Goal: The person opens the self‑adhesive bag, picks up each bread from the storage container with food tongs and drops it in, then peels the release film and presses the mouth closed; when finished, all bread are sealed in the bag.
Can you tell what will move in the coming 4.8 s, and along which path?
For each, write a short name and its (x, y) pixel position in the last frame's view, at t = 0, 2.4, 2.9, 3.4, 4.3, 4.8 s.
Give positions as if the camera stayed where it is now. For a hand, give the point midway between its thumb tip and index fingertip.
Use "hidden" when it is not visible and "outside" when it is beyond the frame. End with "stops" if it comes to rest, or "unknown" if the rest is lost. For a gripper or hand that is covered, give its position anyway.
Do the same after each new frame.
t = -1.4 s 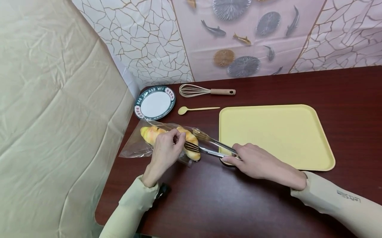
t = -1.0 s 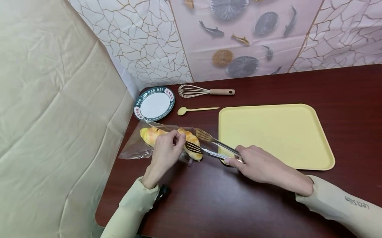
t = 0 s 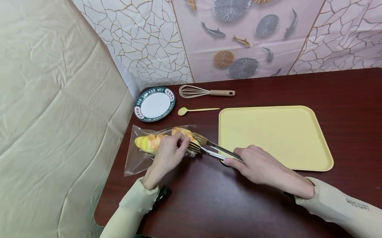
metal food tongs: (218, 151) hidden hidden (346, 154) stops

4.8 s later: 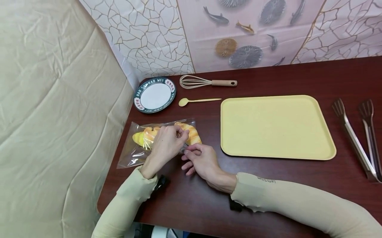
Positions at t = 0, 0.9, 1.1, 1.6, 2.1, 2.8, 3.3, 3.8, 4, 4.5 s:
clear plastic bag of bread: (152, 142) (161, 143) (162, 143) (167, 141) (190, 120) (198, 120) (191, 126) (194, 126) (194, 125) (198, 124)
long striped bread roll: (192, 135) (192, 135) (192, 135) (189, 123) (188, 100) (194, 109) (187, 118) (190, 117) (191, 116) (195, 115)
left hand: (189, 135) (188, 116) (192, 120) (181, 106) (161, 96) (167, 103) (159, 104) (162, 104) (162, 104) (172, 104)
right hand: (187, 151) (188, 155) (187, 155) (198, 147) (223, 109) unknown

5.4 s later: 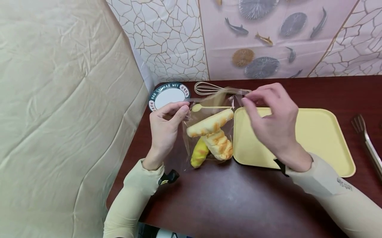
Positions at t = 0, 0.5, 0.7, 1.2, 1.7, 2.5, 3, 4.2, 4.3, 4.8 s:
clear plastic bag of bread: (211, 131) (210, 138) (210, 139) (211, 144) (209, 146) (208, 148) (207, 138) (208, 136) (208, 135) (204, 135)
long striped bread roll: (210, 123) (202, 131) (201, 131) (203, 135) (202, 136) (203, 138) (208, 130) (207, 130) (207, 129) (204, 128)
thin release film strip: hidden hidden hidden hidden hidden hidden (218, 103) (278, 91) (287, 91) (314, 98)
left hand: (192, 107) (198, 108) (199, 109) (201, 111) (202, 112) (204, 117) (196, 111) (187, 104) (187, 104) (183, 103)
right hand: (245, 98) (198, 105) (199, 105) (207, 103) (210, 109) (215, 111) (235, 100) (296, 100) (303, 100) (332, 105)

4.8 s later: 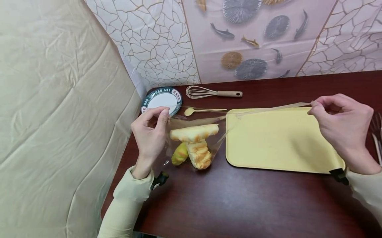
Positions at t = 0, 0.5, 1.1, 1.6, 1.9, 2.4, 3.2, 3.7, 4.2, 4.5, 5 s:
clear plastic bag of bread: (195, 139) (193, 138) (188, 137) (190, 138) (189, 137) (195, 138) (199, 141) (200, 142) (199, 142) (199, 143) (203, 147)
long striped bread roll: (194, 133) (192, 130) (186, 128) (189, 130) (188, 130) (194, 129) (199, 131) (200, 132) (199, 132) (199, 132) (206, 134)
thin release film strip: (275, 108) (298, 112) (289, 128) stops
left hand: (172, 109) (171, 109) (171, 110) (174, 113) (168, 114) (166, 116) (167, 124) (174, 124) (172, 123) (171, 122) (196, 140)
right hand: (317, 104) (325, 107) (295, 106) (222, 117) (221, 115) (231, 118) (240, 123) (238, 125) (237, 124) (234, 126) (228, 126)

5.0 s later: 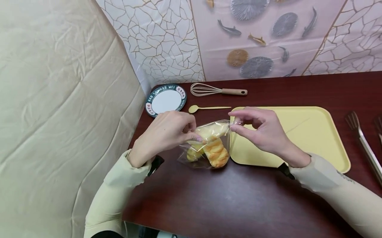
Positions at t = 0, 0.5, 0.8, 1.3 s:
long striped bread roll: (211, 131) (208, 134) (202, 137) hidden
left hand: (201, 137) (194, 139) (186, 135) unknown
right hand: (234, 123) (225, 132) (226, 132) unknown

